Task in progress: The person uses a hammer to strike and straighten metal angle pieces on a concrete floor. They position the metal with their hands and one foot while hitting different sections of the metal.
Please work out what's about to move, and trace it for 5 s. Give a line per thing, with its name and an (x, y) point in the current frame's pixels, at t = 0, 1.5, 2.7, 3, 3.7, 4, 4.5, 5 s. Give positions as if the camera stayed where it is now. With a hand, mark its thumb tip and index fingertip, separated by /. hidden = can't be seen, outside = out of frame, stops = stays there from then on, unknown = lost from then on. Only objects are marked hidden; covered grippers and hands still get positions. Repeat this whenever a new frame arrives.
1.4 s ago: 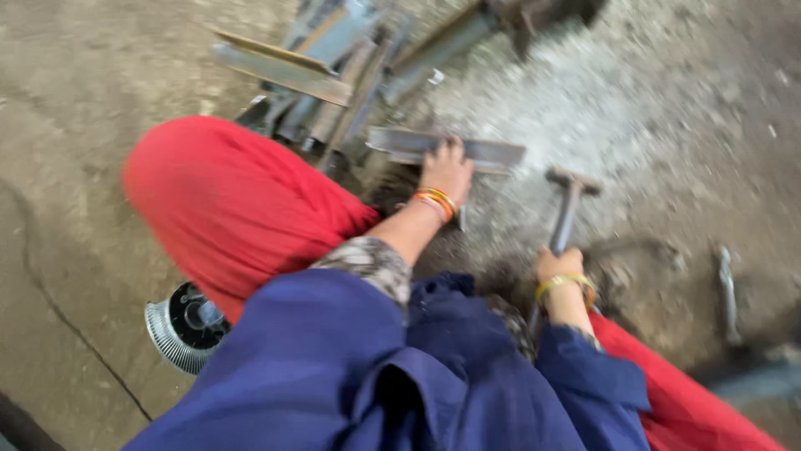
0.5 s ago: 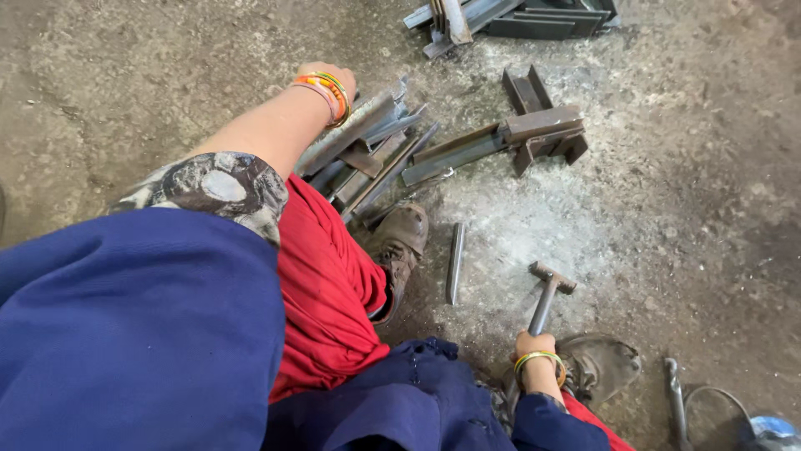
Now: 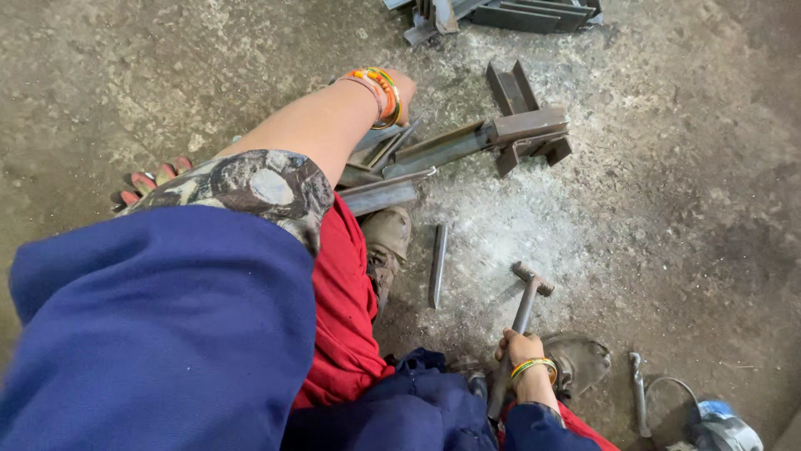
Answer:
steel hammer: (521, 319) (558, 291) (597, 193) (606, 175) (674, 241) (634, 258) (648, 259) (623, 272)
blue-grey steel angle piece: hidden hidden hidden outside (647, 19) (578, 182) (539, 169) (519, 177)
steel chisel: (437, 266) (437, 266) (437, 266) (437, 266) (437, 266) (437, 266) (437, 266) (437, 197)
left hand: (404, 124)/(395, 102) (546, 26)/(545, 29) (641, 219)/(628, 232) (650, 193)/(636, 202) (623, 30)/(602, 34) (564, 178)/(559, 177) (497, 164)/(498, 159) (458, 217)/(439, 220)
right hand: (506, 328)/(505, 337) (599, 344)/(605, 335) (613, 262)/(631, 257) (619, 250)/(626, 239) (705, 303)/(707, 307) (659, 298)/(657, 305) (641, 312)/(643, 315) (654, 325)/(665, 326)

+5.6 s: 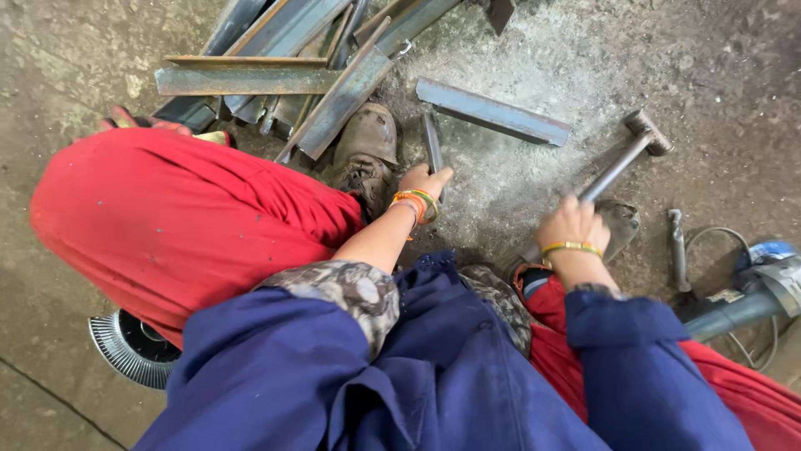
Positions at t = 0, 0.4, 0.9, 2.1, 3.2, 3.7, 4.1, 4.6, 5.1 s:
steel hammer: (607, 178) (621, 163) (621, 163) (621, 163) (667, 181) (645, 172) (646, 167) (652, 166) (612, 215)
blue-grey steel angle piece: (493, 111) (505, 103) (496, 120) (488, 134) (492, 153) stops
steel chisel: (433, 148) (435, 193) (446, 192) (466, 208) (516, 184) (528, 159) (527, 157) (532, 153) (511, 190)
left hand: (449, 172)/(435, 180) (439, 176)/(437, 191) (452, 179)/(452, 199) (472, 199)/(473, 219) (509, 189)/(505, 193) (533, 151)/(518, 137) (518, 144)/(517, 151) (514, 131)/(527, 146) (517, 196)/(524, 203)
right hand: (557, 215)/(572, 212) (520, 144)/(521, 109) (511, 155)/(505, 132) (515, 129)/(504, 121) (587, 196)/(640, 198) (572, 191)/(615, 198) (580, 191)/(619, 199) (589, 189)/(622, 198) (597, 217)/(578, 221)

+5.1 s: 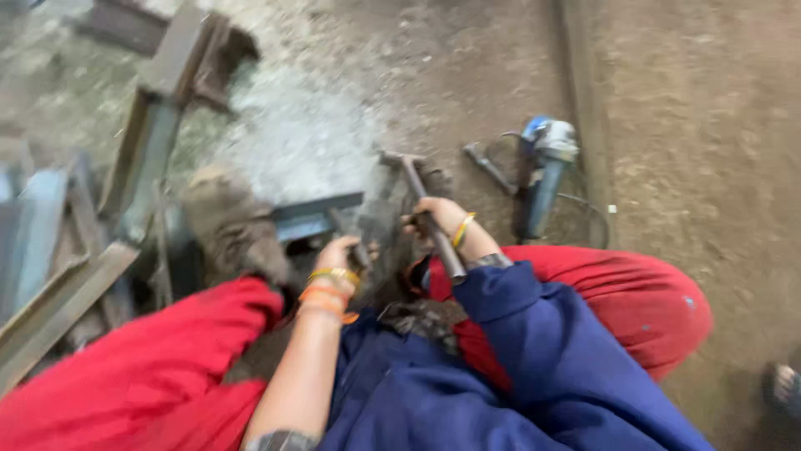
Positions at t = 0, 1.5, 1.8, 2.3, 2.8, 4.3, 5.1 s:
steel hammer: (423, 207) (438, 233) (427, 238) (390, 248) (364, 293) (365, 258) (359, 201)
steel chisel: (348, 236) (345, 214) (343, 220) (329, 226) (345, 222) (349, 216) (349, 202)
left hand: (356, 236)/(366, 236) (355, 217)/(350, 205) (352, 219)/(340, 208) (341, 215)/(336, 205) (355, 217)/(343, 213) (363, 210)/(351, 204) (363, 200)/(350, 195)
right hand: (420, 208)/(411, 220) (423, 229)/(424, 235) (415, 229)/(417, 235) (416, 281)/(421, 250) (403, 318)/(407, 288) (393, 290)/(397, 265) (389, 219)/(406, 198)

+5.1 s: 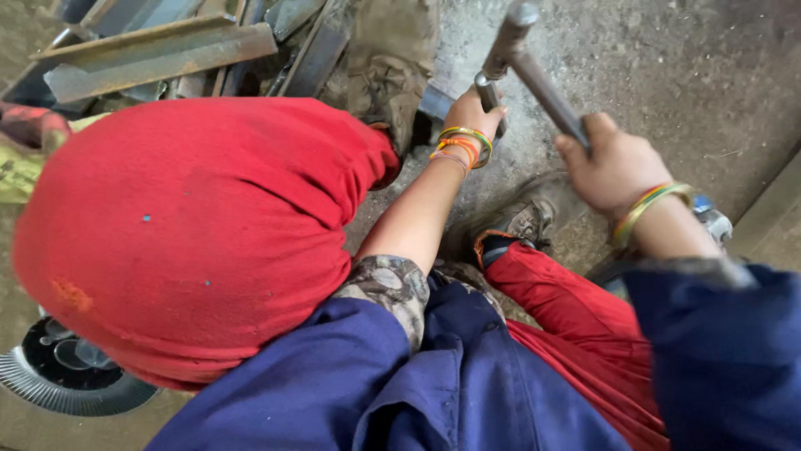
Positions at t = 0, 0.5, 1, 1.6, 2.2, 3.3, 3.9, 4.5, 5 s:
steel hammer: (551, 98) (548, 71) (547, 74) outside hidden (644, 2) (642, 24) (510, 71) (518, 77)
steel chisel: (489, 100) (495, 89) (491, 95) (505, 109) (489, 90) (498, 92) (478, 90) (489, 91) (499, 109)
left hand: (505, 107)/(495, 94) (509, 110)/(500, 96) (512, 105)/(503, 94) (518, 126)/(505, 112) (504, 103)/(491, 91) (513, 110)/(496, 99) (496, 94)/(479, 92) (503, 101)/(481, 89) (508, 117)/(485, 109)
right hand: (563, 139)/(591, 132) (560, 108)/(592, 98) (558, 100)/(599, 99) (622, 41)/(675, 45) (685, 106)/(719, 109) (613, 52)/(655, 33) (625, 88)/(676, 89) (527, 99)/(569, 96) (534, 121)/(570, 116)

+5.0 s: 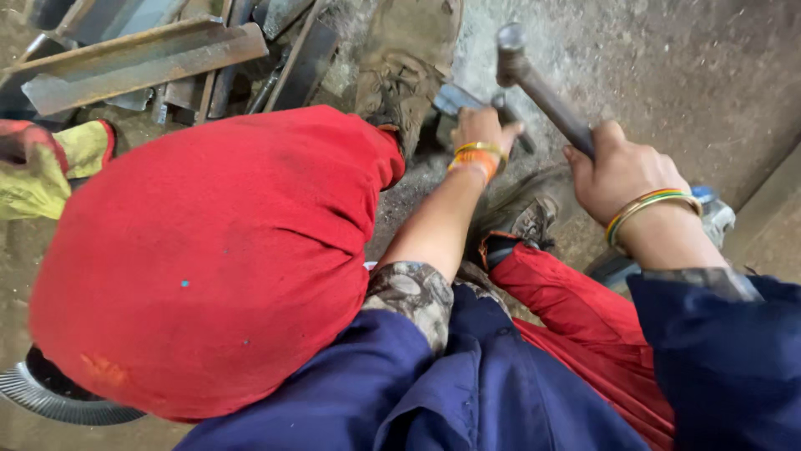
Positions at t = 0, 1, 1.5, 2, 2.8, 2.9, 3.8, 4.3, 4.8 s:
steel hammer: (553, 106) (674, 180) (640, 172) (599, 154) (677, 164) (792, 190) (741, 213) (544, 184) (565, 182)
steel chisel: (513, 123) (486, 106) (487, 106) (503, 96) (497, 98) (490, 83) (491, 107) (502, 110) (469, 103)
left hand: (522, 132)/(498, 121) (493, 101)/(483, 90) (504, 104)/(495, 101) (522, 110)/(507, 101) (517, 102)/(495, 89) (505, 81)/(483, 70) (497, 104)/(496, 96) (518, 119)/(515, 110) (496, 110)/(489, 95)
right hand: (571, 154)/(606, 149) (654, 228)/(658, 240) (623, 222)/(638, 228) (597, 204)/(619, 202) (655, 232)/(668, 234) (747, 248)/(744, 253) (710, 242)/(687, 253) (543, 223)/(564, 227) (563, 218)/(580, 225)

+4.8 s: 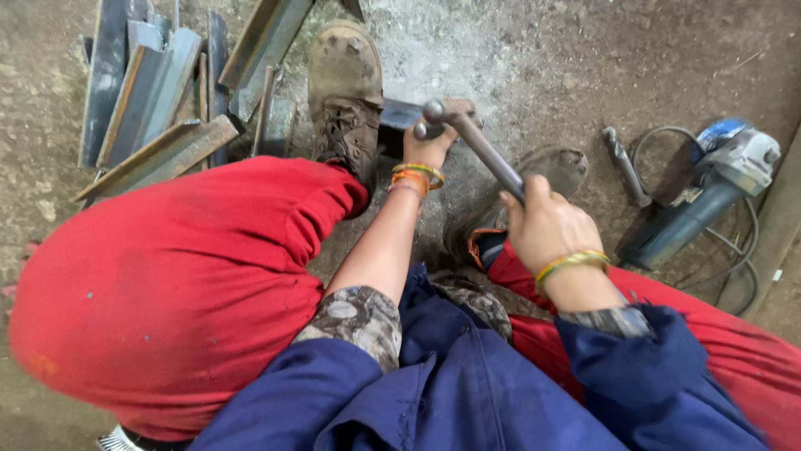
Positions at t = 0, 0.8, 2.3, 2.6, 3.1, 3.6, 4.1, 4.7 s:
steel hammer: (491, 160) (466, 181) (486, 203) (478, 201) (477, 215) (477, 212) (462, 220) (426, 191)
steel chisel: (432, 129) (450, 131) (459, 123) (458, 129) (465, 124) (468, 118) (458, 109) (446, 109)
left hand: (457, 124)/(447, 115) (463, 131)/(457, 124) (467, 125)/(465, 112) (479, 123)/(477, 112) (481, 123)/(475, 107) (483, 121)/(476, 105) (470, 110)/(456, 101) (455, 105)/(447, 99)
right hand: (504, 193)/(531, 192) (481, 215)/(509, 214) (503, 237)/(527, 219) (497, 233)/(523, 230) (493, 245)/(521, 233) (487, 239)/(513, 225) (479, 248)/(503, 227) (451, 227)/(478, 201)

